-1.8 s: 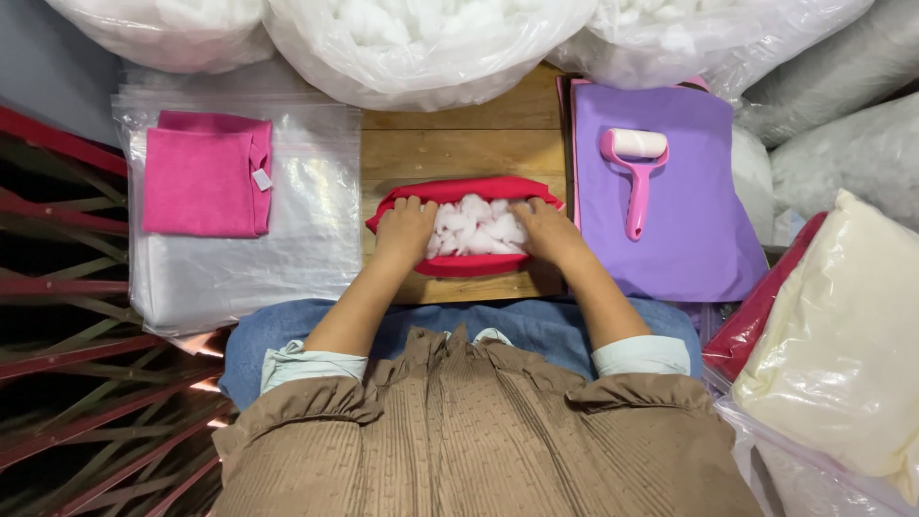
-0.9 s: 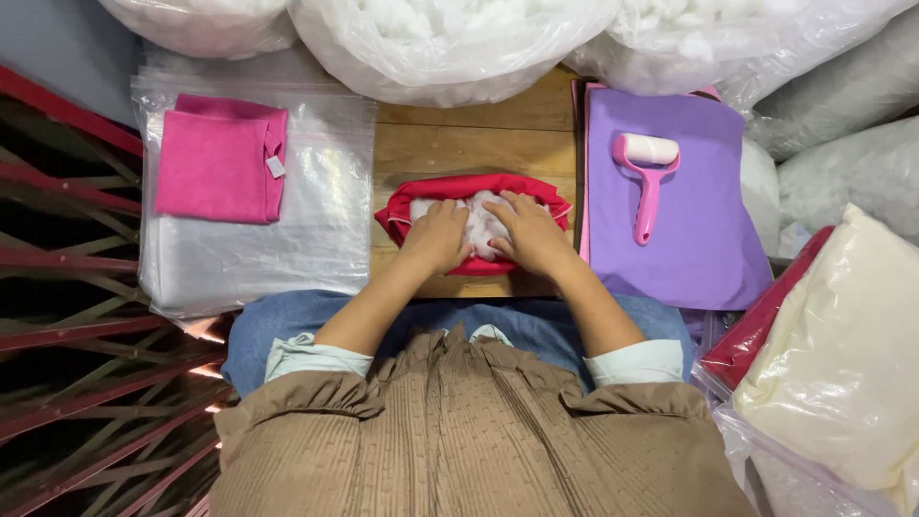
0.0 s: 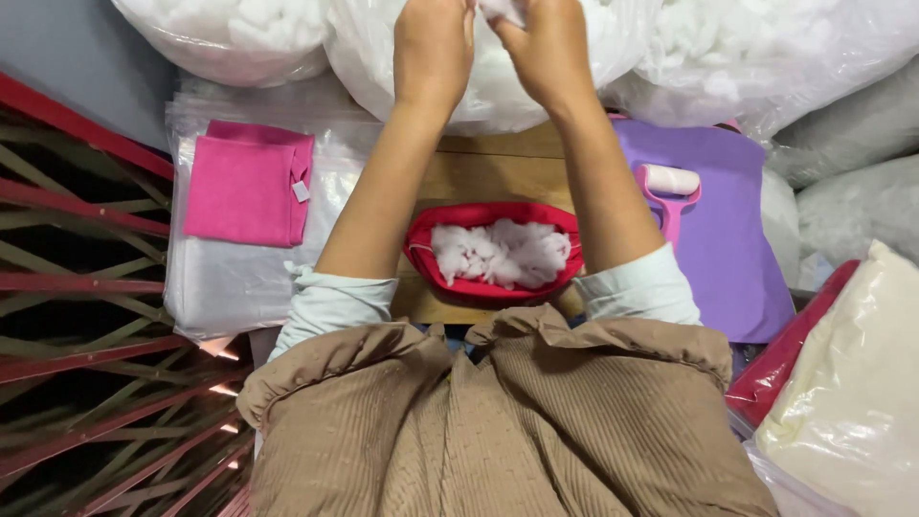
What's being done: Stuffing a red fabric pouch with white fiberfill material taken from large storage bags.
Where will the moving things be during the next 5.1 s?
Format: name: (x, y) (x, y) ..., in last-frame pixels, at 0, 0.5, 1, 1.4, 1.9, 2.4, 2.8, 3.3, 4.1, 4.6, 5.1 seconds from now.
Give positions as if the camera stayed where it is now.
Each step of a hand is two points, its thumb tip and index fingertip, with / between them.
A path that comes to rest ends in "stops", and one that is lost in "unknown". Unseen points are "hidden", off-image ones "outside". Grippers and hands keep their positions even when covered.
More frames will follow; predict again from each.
handful of white fiberfill: (498, 10) (514, 254) (501, 254) (516, 252) (499, 256) (504, 259) (516, 258) (519, 257) (502, 260) (521, 257) (515, 253)
left hand: (457, 11)/(457, 24) (487, 245)/(488, 239) (483, 252)/(487, 233) (483, 237)/(482, 227) (488, 244)/(493, 236) (480, 255)/(483, 226) (498, 252)/(497, 241) (481, 242)/(484, 224) (477, 257)/(475, 239) (490, 263)/(489, 240) (483, 237)/(488, 214)
right hand: (492, 20)/(513, 24) (534, 244)/(529, 227) (507, 256)/(499, 229) (547, 246)/(544, 229) (498, 270)/(495, 227) (520, 267)/(509, 228) (519, 250)/(515, 229) (536, 239)/(542, 213) (523, 264)/(512, 232) (548, 250)/(542, 232) (550, 214)/(544, 200)

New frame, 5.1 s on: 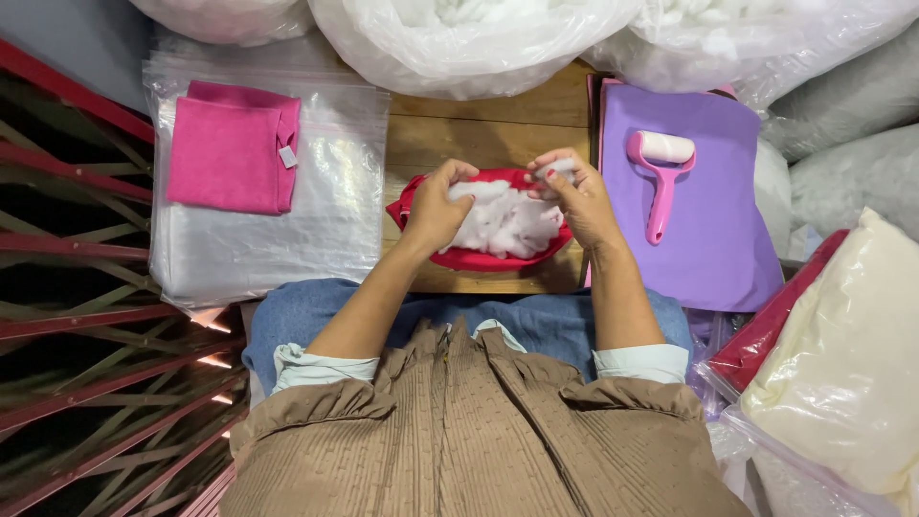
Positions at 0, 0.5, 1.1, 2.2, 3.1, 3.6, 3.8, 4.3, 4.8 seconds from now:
left hand: (472, 200)/(478, 176) (482, 200)/(481, 191) (468, 208)/(471, 199) (464, 233)/(474, 221) (483, 226)/(479, 228) (456, 246)/(450, 220) (466, 226)/(451, 207) (483, 234)/(465, 206) (473, 243)/(466, 214)
right hand: (540, 174)/(534, 161) (508, 216)/(503, 168) (506, 233)/(503, 208) (521, 226)/(515, 192) (526, 214)/(518, 203) (504, 242)/(486, 207) (501, 245)/(489, 196) (502, 250)/(492, 214) (494, 260)/(484, 210)

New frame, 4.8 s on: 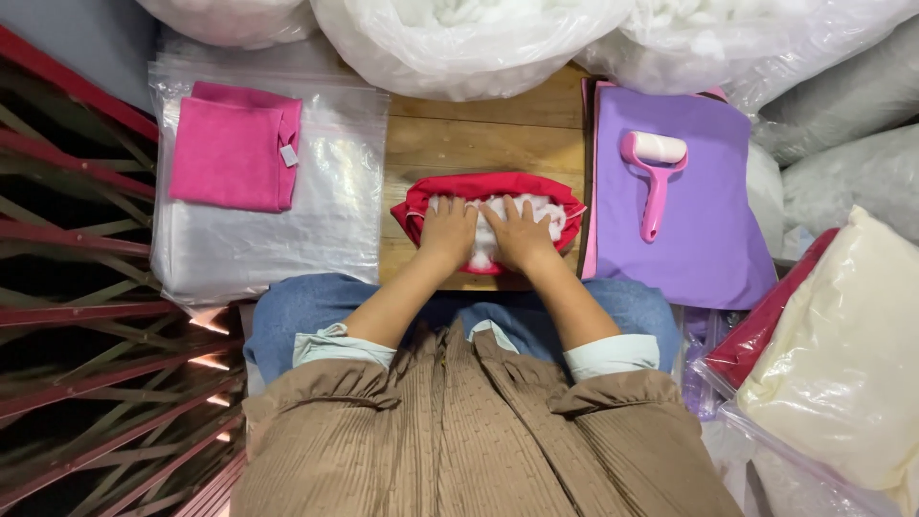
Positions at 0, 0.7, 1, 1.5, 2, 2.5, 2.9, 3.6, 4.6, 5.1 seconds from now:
handful of white fiberfill: hidden hidden hidden (509, 177) (488, 225) (481, 229) (498, 225) (482, 225) hidden hidden
left hand: (473, 242)/(466, 213) (466, 28)/outside outside (487, 158)/(482, 150) (467, 227)/(478, 211) (458, 230)/(478, 216) (475, 245)/(484, 203) (454, 214)/(459, 205) (462, 241)/(470, 231) (461, 232)/(463, 223)

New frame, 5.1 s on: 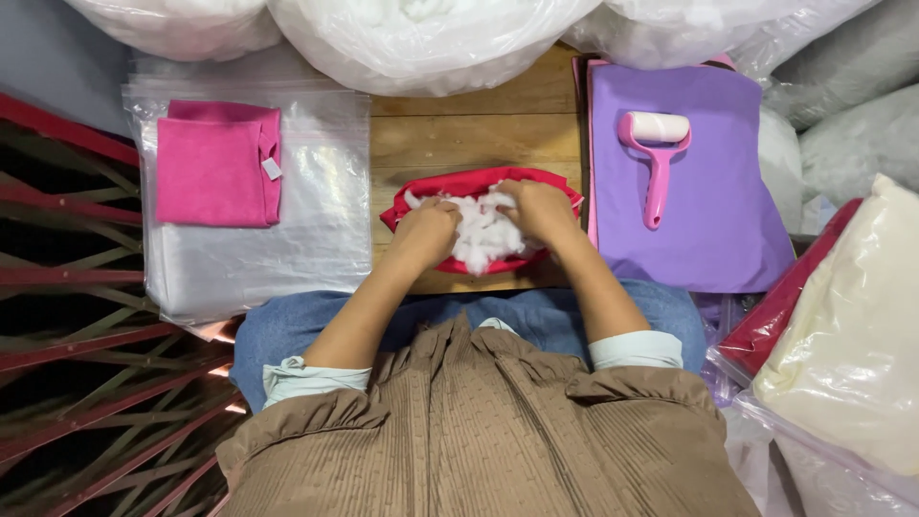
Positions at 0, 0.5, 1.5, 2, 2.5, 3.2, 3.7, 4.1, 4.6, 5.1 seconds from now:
left hand: (453, 234)/(454, 224) (454, 234)/(449, 220) (480, 238)/(473, 206) (491, 226)/(489, 206) (494, 210)/(488, 170) (453, 214)/(456, 215) (458, 239)/(462, 216) (457, 245)/(458, 212) (464, 227)/(463, 226) (448, 238)/(455, 210)
right hand: (505, 213)/(496, 192) (499, 245)/(491, 231) (499, 215)/(501, 196) (540, 206)/(527, 174) (514, 223)/(490, 165) (533, 226)/(527, 210) (503, 241)/(485, 213) (517, 244)/(520, 216) (525, 232)/(519, 236) (484, 238)/(472, 201)

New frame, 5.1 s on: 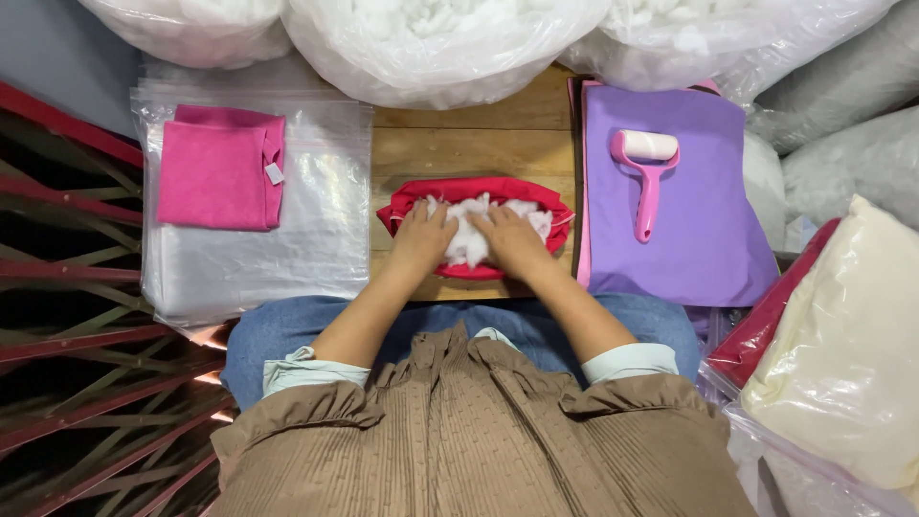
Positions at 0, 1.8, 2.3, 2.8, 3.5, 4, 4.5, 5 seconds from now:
red fabric pouch: (474, 227) (474, 223) (474, 223) (474, 223) (471, 208) (469, 204) (472, 213) (479, 215)
handful of white fiberfill: hidden hidden hidden (488, 34) (496, 205) (489, 199) (486, 211) (485, 214)
left hand: (446, 247)/(453, 219) (482, 178)/(476, 136) (454, 34)/outside (458, 66)/(455, 65) (476, 221)/(471, 206) (475, 219)/(476, 217) (470, 222)/(463, 215) (450, 224)/(444, 203)
right hand: (481, 247)/(470, 211) (504, 159)/(504, 115) unknown

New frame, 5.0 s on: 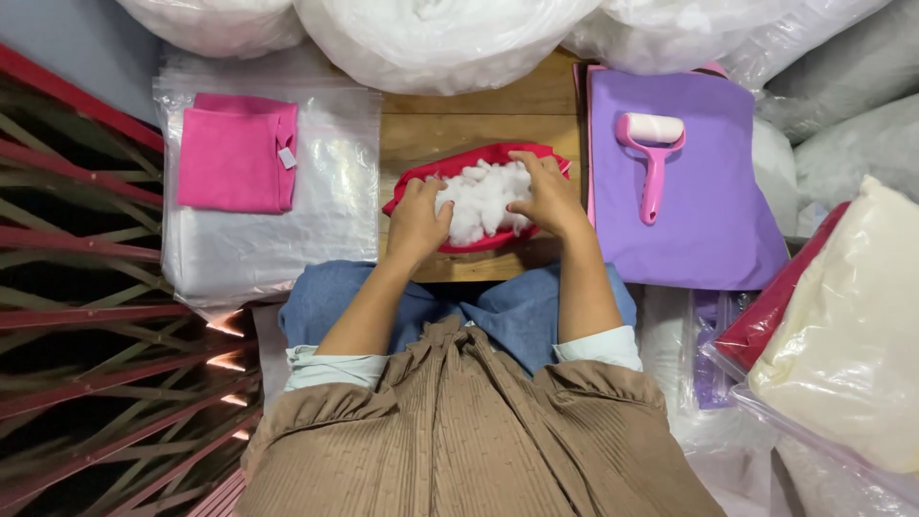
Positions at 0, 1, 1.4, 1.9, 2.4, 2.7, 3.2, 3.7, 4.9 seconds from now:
red fabric pouch: (478, 197) (475, 184) (476, 187) (483, 184) (478, 186) (476, 185) (476, 185) (476, 183) (465, 175)
left hand: (450, 205)/(444, 186) (462, 195)/(460, 169) (469, 206)/(467, 194) (492, 216)/(486, 202) (471, 220)/(469, 195) (465, 209)/(462, 190) (460, 195)/(460, 173) (482, 218)/(467, 177) unknown
right hand: (509, 211)/(506, 155) (500, 204)/(490, 162) (501, 191)/(500, 178) (511, 208)/(499, 189) (516, 209)/(512, 193) (499, 214)/(496, 212) (514, 206)/(502, 170) (487, 197)/(481, 164) outside

